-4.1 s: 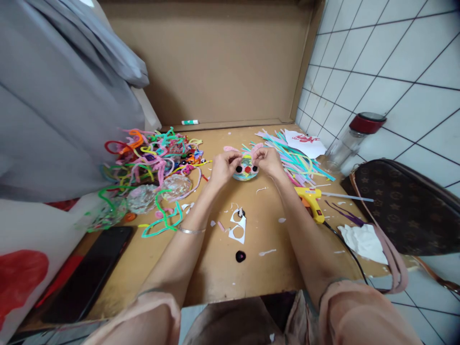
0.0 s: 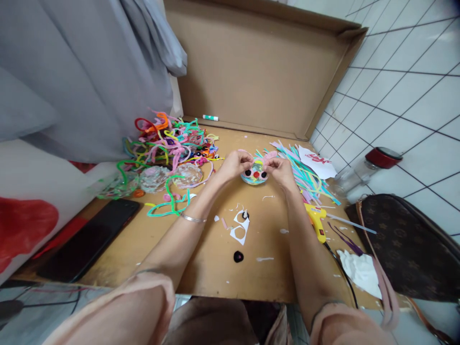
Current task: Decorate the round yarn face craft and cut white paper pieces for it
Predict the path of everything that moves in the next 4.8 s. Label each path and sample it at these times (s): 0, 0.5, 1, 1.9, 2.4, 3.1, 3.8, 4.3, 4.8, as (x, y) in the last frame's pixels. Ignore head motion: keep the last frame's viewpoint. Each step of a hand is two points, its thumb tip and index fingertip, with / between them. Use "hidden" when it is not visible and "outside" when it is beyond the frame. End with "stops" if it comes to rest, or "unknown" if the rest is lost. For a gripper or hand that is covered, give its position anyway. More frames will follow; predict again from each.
left hand: (250, 166)/(251, 169) (248, 167)/(250, 168) (248, 167)/(249, 169) (250, 165)/(252, 164) (252, 160)/(253, 159) (253, 166)/(252, 157) (252, 158)/(252, 158) (250, 162)/(253, 163) (247, 162)/(250, 163)

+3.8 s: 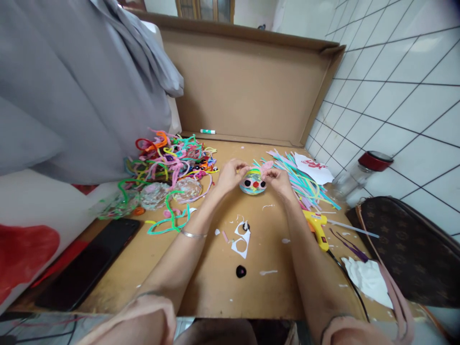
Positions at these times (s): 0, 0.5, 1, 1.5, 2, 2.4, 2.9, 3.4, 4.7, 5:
left hand: (249, 169)/(249, 169) (248, 173)/(250, 173) (244, 173)/(248, 173) (242, 174)/(246, 176) stops

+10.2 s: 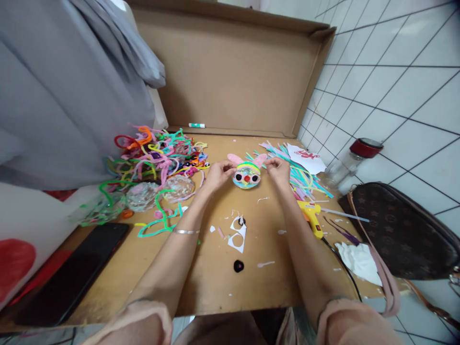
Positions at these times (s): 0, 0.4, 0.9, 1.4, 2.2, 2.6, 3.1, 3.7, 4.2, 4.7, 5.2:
short pale pink pipe cleaner: (249, 161) (249, 162) (249, 162) (249, 162) (248, 162) (247, 161) (248, 161) (248, 160) (250, 160) (249, 186) (246, 199)
left hand: (236, 171)/(237, 171) (239, 171)/(237, 171) (238, 171)/(236, 171) (236, 171)/(235, 171) (235, 170)/(235, 172) (235, 170)/(236, 171) (236, 169)/(237, 171) (238, 167)/(238, 170) (236, 167)/(235, 171) (236, 196)/(236, 202) (226, 203)/(229, 206)
right hand: (267, 166)/(263, 166) (262, 170)/(258, 170) (261, 171)/(258, 170) (261, 173)/(256, 174) (263, 175)/(258, 176) (262, 174)/(260, 175) (261, 167)/(259, 169) (260, 168)/(259, 170) (265, 168)/(264, 170) (265, 197)/(265, 198) (264, 199)/(264, 203)

